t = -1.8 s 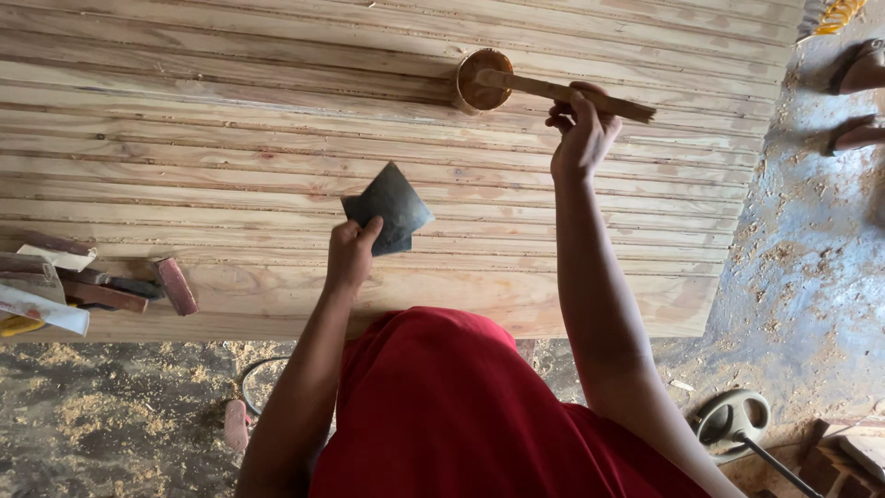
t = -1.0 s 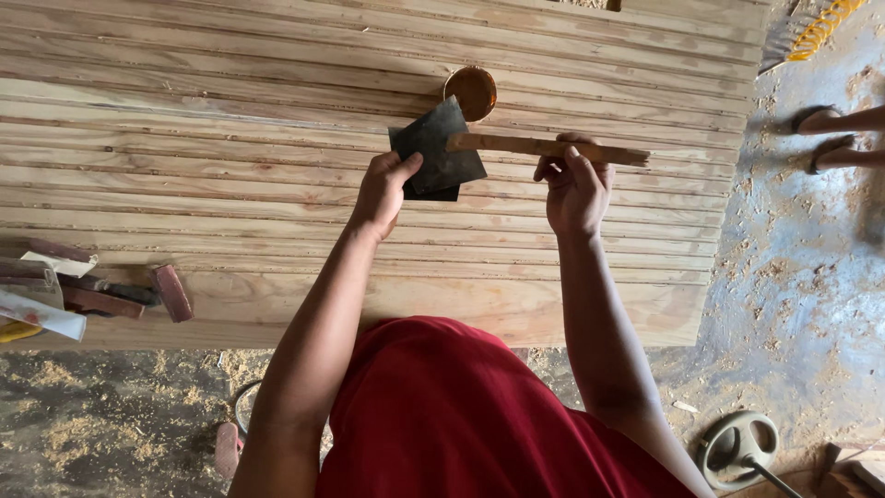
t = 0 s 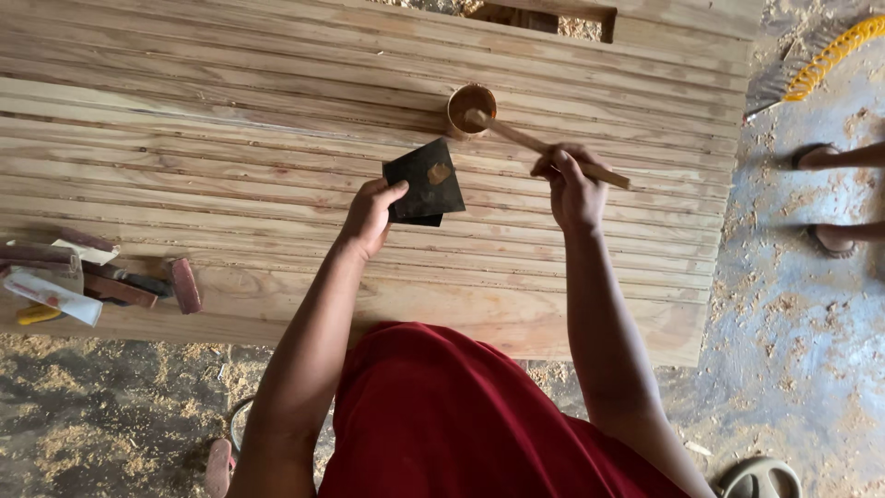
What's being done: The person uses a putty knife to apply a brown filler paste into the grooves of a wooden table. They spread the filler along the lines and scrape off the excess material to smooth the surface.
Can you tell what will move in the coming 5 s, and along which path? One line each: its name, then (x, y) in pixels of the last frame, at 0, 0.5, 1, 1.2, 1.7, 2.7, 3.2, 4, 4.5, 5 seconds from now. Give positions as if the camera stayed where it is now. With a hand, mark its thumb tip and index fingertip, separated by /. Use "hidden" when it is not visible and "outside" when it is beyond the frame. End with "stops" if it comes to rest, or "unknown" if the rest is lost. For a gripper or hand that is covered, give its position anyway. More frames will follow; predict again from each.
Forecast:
wooden stirring stick: (549, 149) (520, 129) (520, 129) (520, 129) (520, 129) (520, 129) (520, 129) hidden hidden hidden
square metal scraper with filler dab: (423, 180) (416, 256) (414, 289) (366, 270) (276, 280) (253, 277) stops
plain dark metal scraper: (418, 214) (423, 276) (442, 270) (449, 267) (375, 266) (410, 299) (409, 314) (435, 330) (452, 361) (448, 353)
white tube with red label: (53, 296) (53, 296) (53, 296) (53, 296) (53, 296) (53, 296) (108, 281) (180, 237) (462, 289) (461, 298)
left hand: (405, 184)/(415, 184) (405, 251)/(417, 249) (400, 281)/(417, 275) (364, 265)/(378, 259) (280, 275)/(292, 279) (75, 329)/(27, 263) (81, 302)/(87, 227) (148, 263)/(152, 222) (435, 309)/(454, 268) (250, 249)/(249, 220)
right hand: (563, 154)/(555, 152) (508, 157)/(510, 147) (440, 282)/(428, 280) (457, 271)/(453, 266) (385, 277)/(384, 271) (416, 308)/(417, 303) (414, 324)/(415, 321) (441, 342)/(443, 337) (458, 374)/(458, 367) (454, 368)/(453, 365)

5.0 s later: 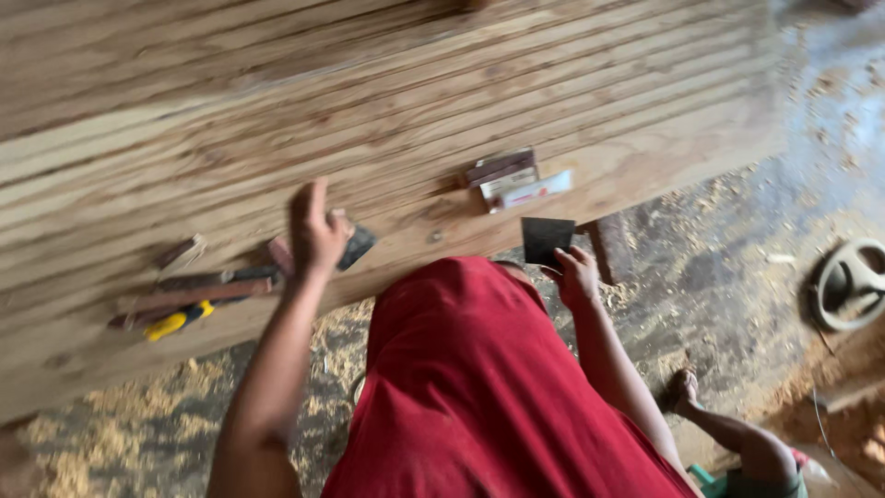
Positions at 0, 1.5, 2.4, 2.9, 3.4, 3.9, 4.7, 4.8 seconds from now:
plain dark metal scraper: (548, 241) (555, 233) (565, 216) (552, 199) (556, 222) (555, 228) (581, 233) (587, 232)
wood strip and sandpaper bundle: (196, 290) (219, 235) (510, 181) stops
yellow and black chisel: (191, 315) (191, 315) (191, 315) (213, 305) (199, 272) (535, 161) (549, 158) (549, 158)
left hand: (336, 206)/(326, 175) (215, 250)/(211, 224) (381, 206)/(373, 171) (204, 321)/(167, 287) (197, 294)/(180, 295) (498, 173)/(500, 162) (512, 204)/(514, 186) (515, 203)/(515, 184)
right hand: (560, 251)/(558, 249) (562, 243)/(561, 240) (575, 232)/(575, 230) (565, 216)/(563, 215) (565, 236)/(565, 232) (567, 241)/(563, 237) (593, 246)/(589, 242) (596, 245)/(593, 239)

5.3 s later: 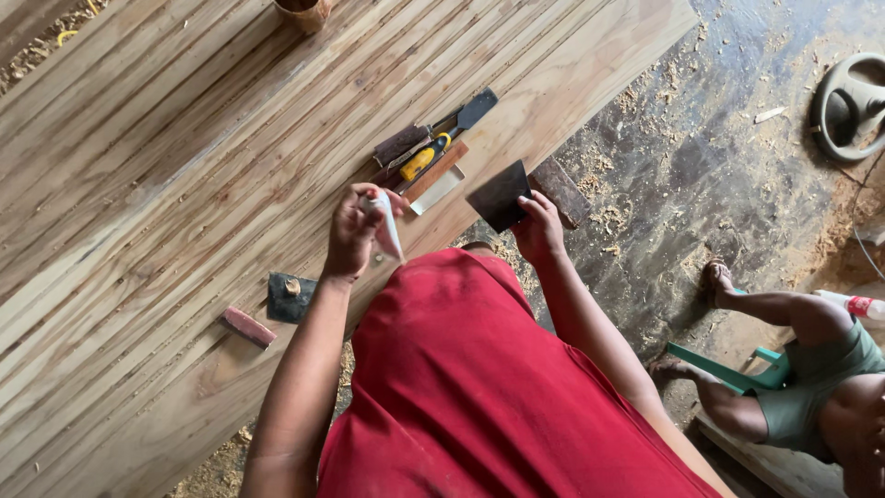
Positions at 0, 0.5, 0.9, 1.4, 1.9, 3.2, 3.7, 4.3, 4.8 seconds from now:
plain dark metal scraper: (501, 196) (475, 229) (477, 242) (484, 241) (501, 239) (544, 211) (525, 199) (445, 244) (433, 279)
white tube with red label: (386, 224) (408, 236) (406, 239) (394, 245) (409, 229) (406, 205) (424, 200) stops
reddish sanding block: (249, 326) (249, 326) (249, 326) (249, 326) (249, 326) (249, 326) (249, 326) (249, 326) (250, 303)
left hand: (380, 208)/(384, 194) (412, 250)/(416, 228) (400, 250)/(411, 227) (400, 253)/(416, 217) (435, 234)/(431, 200) (451, 188)/(457, 168) (434, 206)/(440, 179) (303, 321)/(255, 314) (256, 316)/(219, 303)
right hand: (521, 199)/(517, 193) (485, 208)/(481, 206) (471, 222)/(483, 222) (479, 217)/(478, 216) (506, 212)/(500, 212) (548, 186)/(542, 185) (525, 174)/(521, 172) (437, 223)/(430, 222) (429, 257)/(422, 251)

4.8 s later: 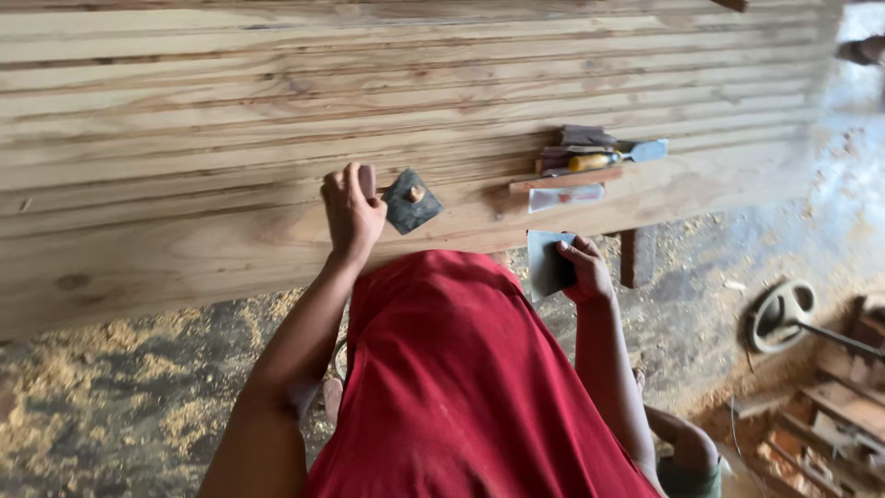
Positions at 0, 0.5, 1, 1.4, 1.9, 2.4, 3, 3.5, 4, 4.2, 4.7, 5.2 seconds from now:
square metal scraper with filler dab: (411, 202) (411, 202) (410, 197) (406, 198) (411, 214) (390, 214) (386, 223) (384, 224) (391, 232) (387, 228) (386, 233) (379, 233)
plain dark metal scraper: (552, 263) (573, 272) (541, 226) (530, 230) (517, 255) (466, 237) (397, 246) (389, 253) (400, 259) (392, 262) stops
reddish sanding block: (365, 181) (561, 158) stops
left hand: (371, 197)/(356, 164) (469, 187)/(471, 152) (397, 209)/(388, 170) (393, 208)/(381, 191) (397, 212)/(400, 205) (369, 193)/(377, 197) (368, 208)/(379, 219) (364, 208)/(378, 224) (371, 216)/(384, 225) (367, 213)/(379, 225) (362, 214)/(379, 225) (360, 216)/(374, 222)
right hand: (563, 243)/(556, 235) (586, 256)/(576, 250) (547, 207)/(537, 199) (536, 213)/(529, 207) (527, 250)/(522, 237) (478, 253)/(468, 230) (418, 258)/(391, 250) (412, 256)/(390, 254) (412, 260)/(402, 259) (413, 266)/(391, 262) (402, 269)/(389, 264) (413, 261)/(389, 260)

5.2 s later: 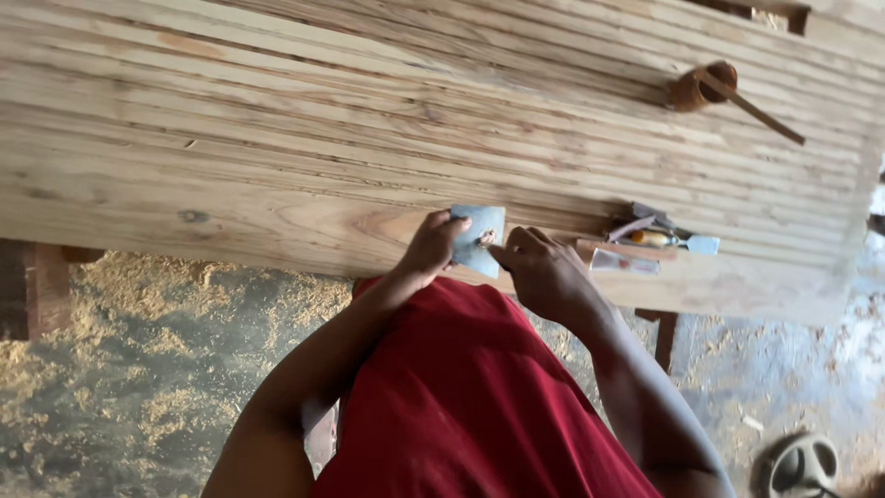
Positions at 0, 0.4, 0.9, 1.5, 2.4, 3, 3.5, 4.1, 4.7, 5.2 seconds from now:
square metal scraper with filler dab: (476, 238) (479, 237) (477, 231) (478, 233) (480, 241) (477, 245) (473, 241) (468, 237) (430, 217) (432, 230)
plain dark metal scraper: (496, 252) (517, 238) (520, 240) (509, 239) (502, 254) (511, 245) (507, 242) (491, 247) (462, 222) (470, 244)
left hand: (467, 218)/(475, 228) (471, 216)/(472, 230) (470, 212)/(472, 227) (469, 214)/(467, 226) (469, 221)/(474, 235) (469, 224)/(472, 238) (463, 218)/(468, 233) (457, 216)/(460, 231) (409, 200)/(413, 207) (419, 205)/(418, 214)
right hand: (518, 257)/(494, 253) (525, 247)/(501, 242) (525, 245)/(506, 240) (524, 246)/(498, 240) (523, 253)/(496, 248) (526, 258)/(499, 249) (514, 254)/(497, 250) (508, 248)/(483, 246) (463, 241)/(447, 215) (472, 266)/(444, 239)

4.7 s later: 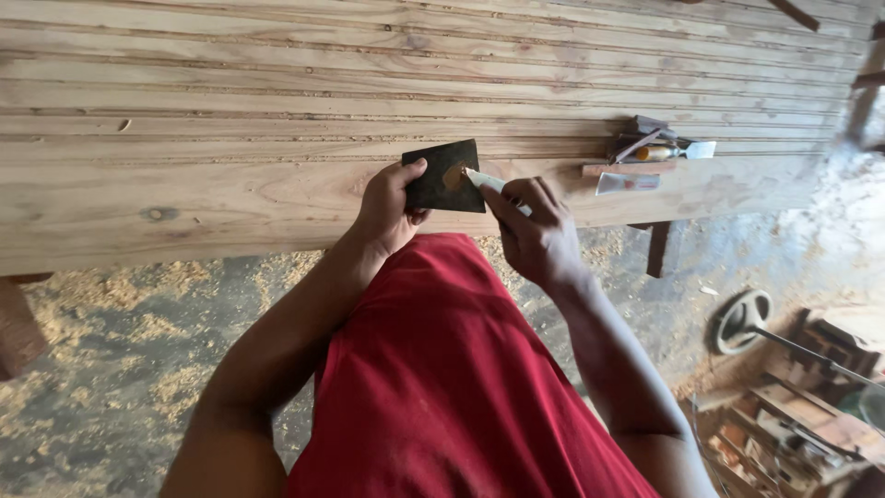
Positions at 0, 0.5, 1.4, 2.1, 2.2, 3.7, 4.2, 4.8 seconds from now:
square metal scraper with filler dab: (444, 177) (444, 189) (467, 185) (456, 149) (440, 147) (401, 135) (386, 149) (389, 144)
plain dark metal scraper: (498, 191) (510, 214) (546, 136) (528, 108) (516, 109) (482, 57) (497, 49) (501, 47)
left hand: (418, 161)/(423, 168) (426, 163)/(426, 173) (451, 179)/(464, 176) (438, 147)/(451, 144) (427, 142)/(432, 146) (379, 135)/(390, 127) (363, 151)/(370, 139) (364, 147)/(375, 134)
right hand: (500, 210)/(482, 187) (514, 237)/(481, 213) (553, 136)/(552, 129) (530, 113)/(529, 89) (520, 115)/(512, 94) (494, 60)/(479, 46) (508, 45)/(497, 42) (500, 49)/(490, 52)

